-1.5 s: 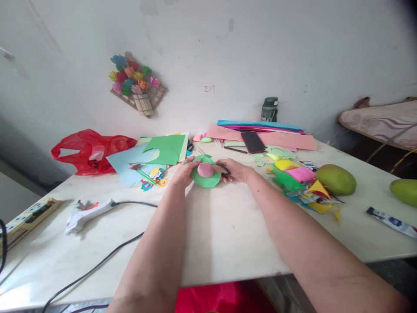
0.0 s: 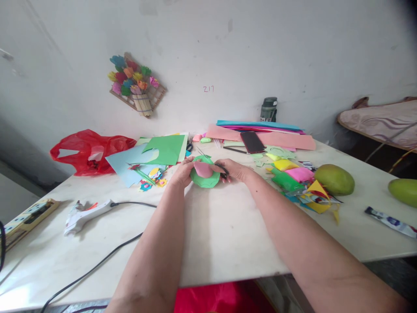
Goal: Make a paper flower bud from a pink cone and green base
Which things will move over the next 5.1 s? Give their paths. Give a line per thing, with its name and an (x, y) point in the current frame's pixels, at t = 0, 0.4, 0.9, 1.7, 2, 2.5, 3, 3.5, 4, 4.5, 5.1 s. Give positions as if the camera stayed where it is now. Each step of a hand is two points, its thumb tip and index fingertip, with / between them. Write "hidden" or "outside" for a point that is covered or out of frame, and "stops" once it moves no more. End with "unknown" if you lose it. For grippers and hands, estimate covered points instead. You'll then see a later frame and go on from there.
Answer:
pink paper cone on round green base: (205, 171) (205, 171) (204, 171) (202, 172) (200, 172) (198, 173) (197, 175) (203, 174) (206, 169) (198, 162) (199, 164)
left hand: (202, 160)/(198, 161) (202, 161)/(199, 160) (201, 161)/(196, 159) (200, 163)/(197, 161) (200, 162)/(197, 159) (198, 161)/(195, 160) (197, 163)/(194, 162) (191, 160)/(196, 163) (197, 168)/(199, 163) (192, 163)/(193, 157) (190, 164)/(193, 156)

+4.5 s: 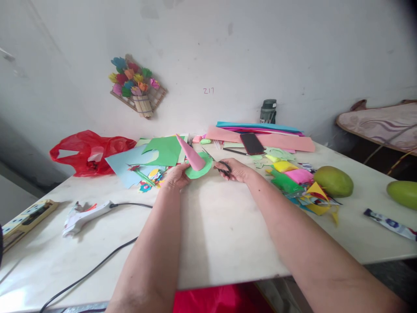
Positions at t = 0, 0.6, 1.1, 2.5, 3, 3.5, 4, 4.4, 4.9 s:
pink paper cone on round green base: (197, 163) (199, 165) (199, 166) (193, 167) (201, 170) (200, 170) (201, 174) (203, 170) (206, 160)
black-handled scissors: (216, 163) (216, 163) (216, 163) (215, 166) (218, 165) (219, 165) (227, 154) (218, 158) (223, 154)
left hand: (192, 164)/(193, 158) (190, 165)/(193, 158) (192, 166)/(195, 159) (189, 161)/(190, 158) (191, 170)/(192, 157) (193, 168)/(196, 164) (196, 168)/(199, 163) (193, 158)/(201, 161) (196, 160)/(201, 154)
right hand: (212, 163)/(217, 169) (213, 164)/(218, 170) (213, 164)/(218, 171) (213, 169)/(215, 174) (213, 165)/(218, 173) (218, 166)/(221, 174) (220, 162)/(222, 158) (213, 168)/(213, 160) (215, 159)/(219, 151)

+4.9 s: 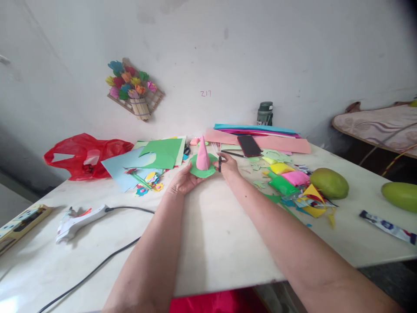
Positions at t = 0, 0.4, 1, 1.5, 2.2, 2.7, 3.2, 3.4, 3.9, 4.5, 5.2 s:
pink paper cone on round green base: (203, 163) (199, 164) (196, 163) (190, 160) (190, 159) (194, 161) stops
black-handled scissors: (220, 156) (221, 158) (223, 158) (221, 169) (220, 170) (219, 168) stops
left hand: (193, 163)/(198, 157) (188, 163)/(194, 158) (185, 162)/(188, 156) (178, 161)/(182, 156) (179, 160)/(183, 156) (185, 162)/(186, 155) stops
right hand: (212, 162)/(216, 154) (214, 166)/(216, 157) (213, 163)/(218, 159) (219, 168)/(219, 177) (217, 169)/(220, 178) (215, 166)/(216, 176) stops

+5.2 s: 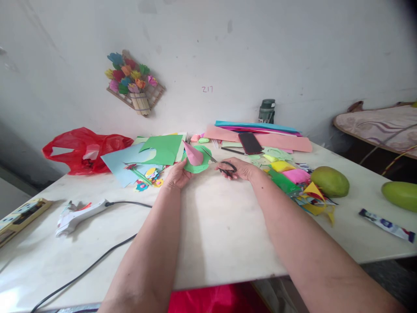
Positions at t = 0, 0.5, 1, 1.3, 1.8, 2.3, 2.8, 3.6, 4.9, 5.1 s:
pink paper cone on round green base: (195, 158) (195, 159) (196, 159) (196, 159) (195, 159) (196, 157) (196, 165) (195, 169) (196, 174) (196, 175)
left hand: (187, 158)/(189, 152) (187, 158)/(189, 152) (187, 159)/(189, 152) (187, 159)/(189, 152) (187, 159)/(189, 152) (188, 161)/(190, 154) (188, 157)/(191, 155) (193, 160)/(196, 157) (195, 163)/(195, 165) (194, 163)/(195, 164)
right hand: (215, 166)/(217, 171) (216, 167)/(220, 171) (217, 169)/(222, 172) (217, 169)/(221, 172) (218, 168)/(221, 171) (218, 167)/(221, 171) (219, 171)/(218, 173) (219, 172)/(218, 174) (221, 176)/(220, 176) (220, 177)/(221, 177)

